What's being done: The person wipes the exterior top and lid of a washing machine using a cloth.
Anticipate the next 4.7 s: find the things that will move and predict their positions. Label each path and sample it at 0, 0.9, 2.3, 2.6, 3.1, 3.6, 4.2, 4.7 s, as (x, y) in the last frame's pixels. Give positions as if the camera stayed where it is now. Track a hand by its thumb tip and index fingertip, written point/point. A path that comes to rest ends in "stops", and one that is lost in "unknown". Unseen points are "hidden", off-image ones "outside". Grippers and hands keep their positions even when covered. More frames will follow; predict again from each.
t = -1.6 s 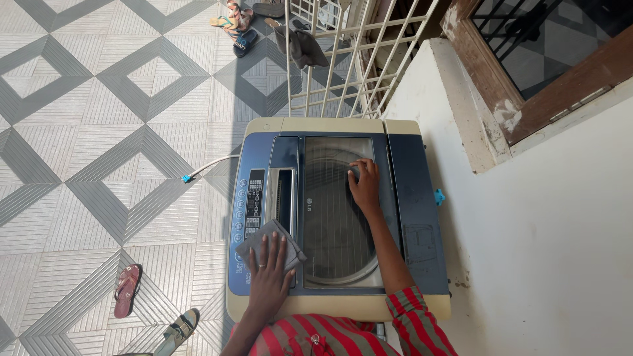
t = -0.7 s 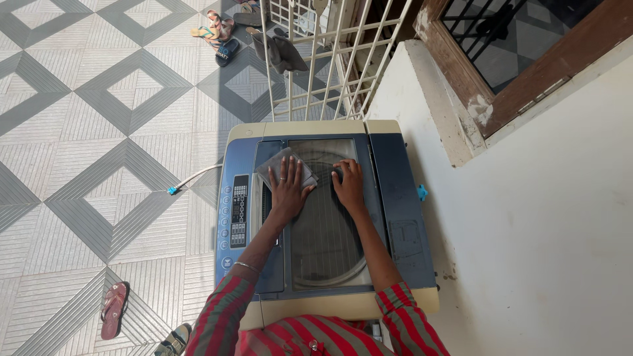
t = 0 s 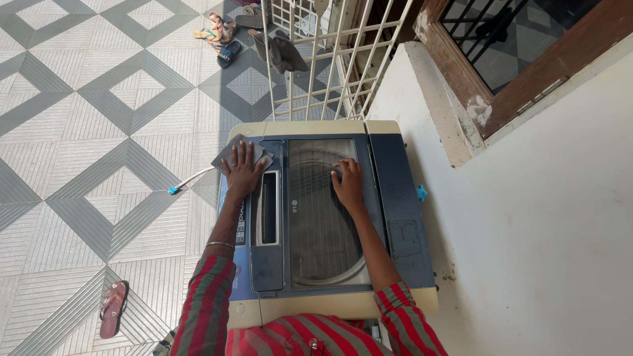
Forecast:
grey cleaning cloth: (241, 159) (232, 217) (241, 199) (242, 198) (245, 206) (248, 208) (248, 219) (248, 228)
left hand: (263, 161)/(250, 142) (252, 221)/(235, 201) (270, 207)/(254, 183) (262, 208)/(256, 191) (262, 205)/(258, 186) (267, 199)/(255, 182) (268, 212)/(254, 198) (264, 222)/(246, 216)

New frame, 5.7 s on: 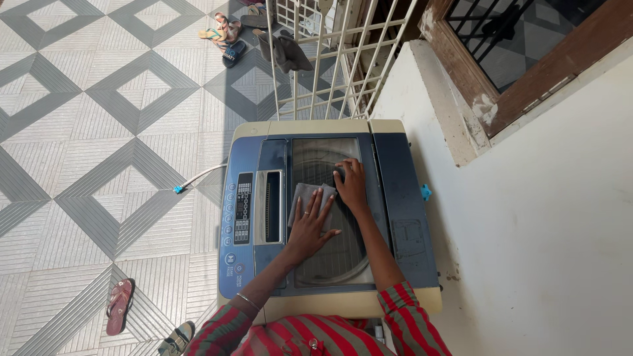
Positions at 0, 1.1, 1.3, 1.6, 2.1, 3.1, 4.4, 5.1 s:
grey cleaning cloth: (312, 205) (359, 155) (326, 161) (309, 167) (313, 166) (302, 181) (307, 192) (340, 174)
left hand: (340, 231)/(330, 197) (299, 217)/(279, 193) stops
right hand: (335, 172)/(338, 166) (350, 169)/(358, 156) (315, 180)/(322, 161) (309, 184)/(310, 167) (311, 184)/(316, 166) (307, 186)/(313, 184) (296, 205)/(300, 191) (329, 180)/(337, 175)

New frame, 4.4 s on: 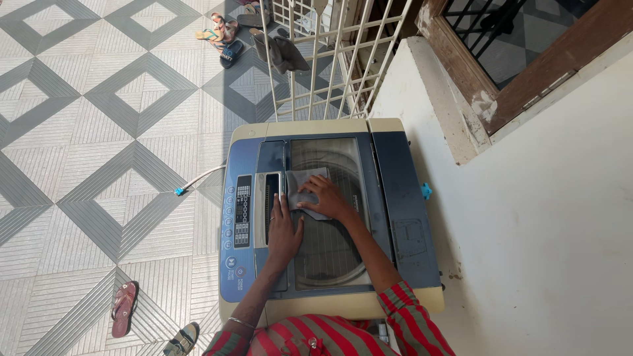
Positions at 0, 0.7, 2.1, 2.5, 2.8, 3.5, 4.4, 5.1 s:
grey cleaning cloth: (310, 193) (342, 174) (357, 218) (318, 226) (351, 157) (356, 150) (314, 161) (275, 149)
left hand: (301, 218)/(280, 195) (300, 219)/(279, 195) (301, 218)/(281, 194) (296, 211)/(279, 194) (294, 211)/(279, 194) (300, 214)/(288, 197) (312, 210)/(301, 188) (292, 162)/(280, 140)
right hand: (298, 206)/(303, 192) (332, 180)/(339, 175) (351, 222)/(351, 214) (312, 212)/(311, 211) (343, 175)/(348, 161) (335, 179)/(341, 161) (340, 166)/(340, 162) (336, 168)/(336, 166)

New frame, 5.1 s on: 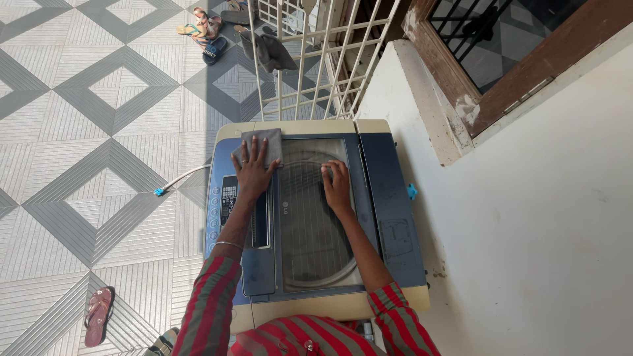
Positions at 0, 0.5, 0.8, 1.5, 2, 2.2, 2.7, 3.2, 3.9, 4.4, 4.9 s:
grey cleaning cloth: (261, 149) (226, 175) (224, 212) (241, 230) (241, 227) (237, 217) (252, 214) (255, 221) (353, 153) (367, 155) (298, 174)
left hand: (279, 162)/(265, 140) (244, 186)/(227, 167) (246, 226)/(228, 204) (258, 247)/(247, 226) (255, 242)/(246, 224) (248, 227)/(242, 211) (259, 233)/(253, 219) (267, 235)/(259, 223) (275, 236)/(261, 213) stops
right hand: (323, 169)/(323, 167) (321, 171)/(322, 170) (319, 171)/(321, 170) (259, 246)/(244, 231) (258, 244)/(246, 222) (258, 234)/(248, 210) (266, 228)/(253, 211) (271, 230)/(261, 221) (367, 161)/(368, 156) (376, 164)/(364, 163) (309, 181)/(311, 183)

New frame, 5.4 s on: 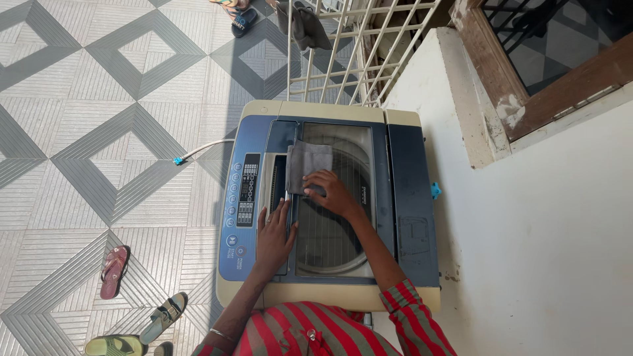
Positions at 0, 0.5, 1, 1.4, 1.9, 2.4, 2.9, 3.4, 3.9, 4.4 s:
grey cleaning cloth: (309, 167) (305, 190) (305, 190) (304, 189) (304, 189) (304, 189) (303, 218) (319, 166) (319, 164) (324, 155)
left hand: (295, 223)/(286, 200) (249, 218)/(210, 213) (274, 213)/(248, 195) (277, 217)/(253, 194) (277, 216)/(253, 193) (277, 216)/(253, 193) (277, 217)/(253, 193) (277, 217)/(254, 194) (275, 216)/(252, 194) (279, 206)/(259, 180)
right hand: (305, 192)/(305, 186) (305, 199)/(305, 201) (304, 199)/(305, 201) (303, 197)/(305, 200) (302, 196)/(305, 199) (303, 196)/(304, 199) (306, 225)/(303, 227) (316, 178)/(315, 164) (317, 175)/(315, 158) (323, 165)/(321, 149)

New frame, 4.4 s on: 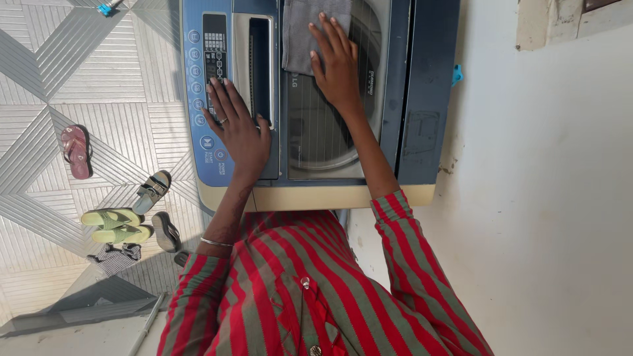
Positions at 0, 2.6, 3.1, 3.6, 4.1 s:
grey cleaning cloth: (315, 36) (312, 52) outside outside outside
left hand: (258, 118)/(224, 83) (259, 117)/(221, 80) (263, 140)/(229, 108) (269, 130)/(233, 99) (268, 129)/(235, 98)
right hand: (314, 53)/(312, 27) (303, 45)/(321, 31) outside outside outside

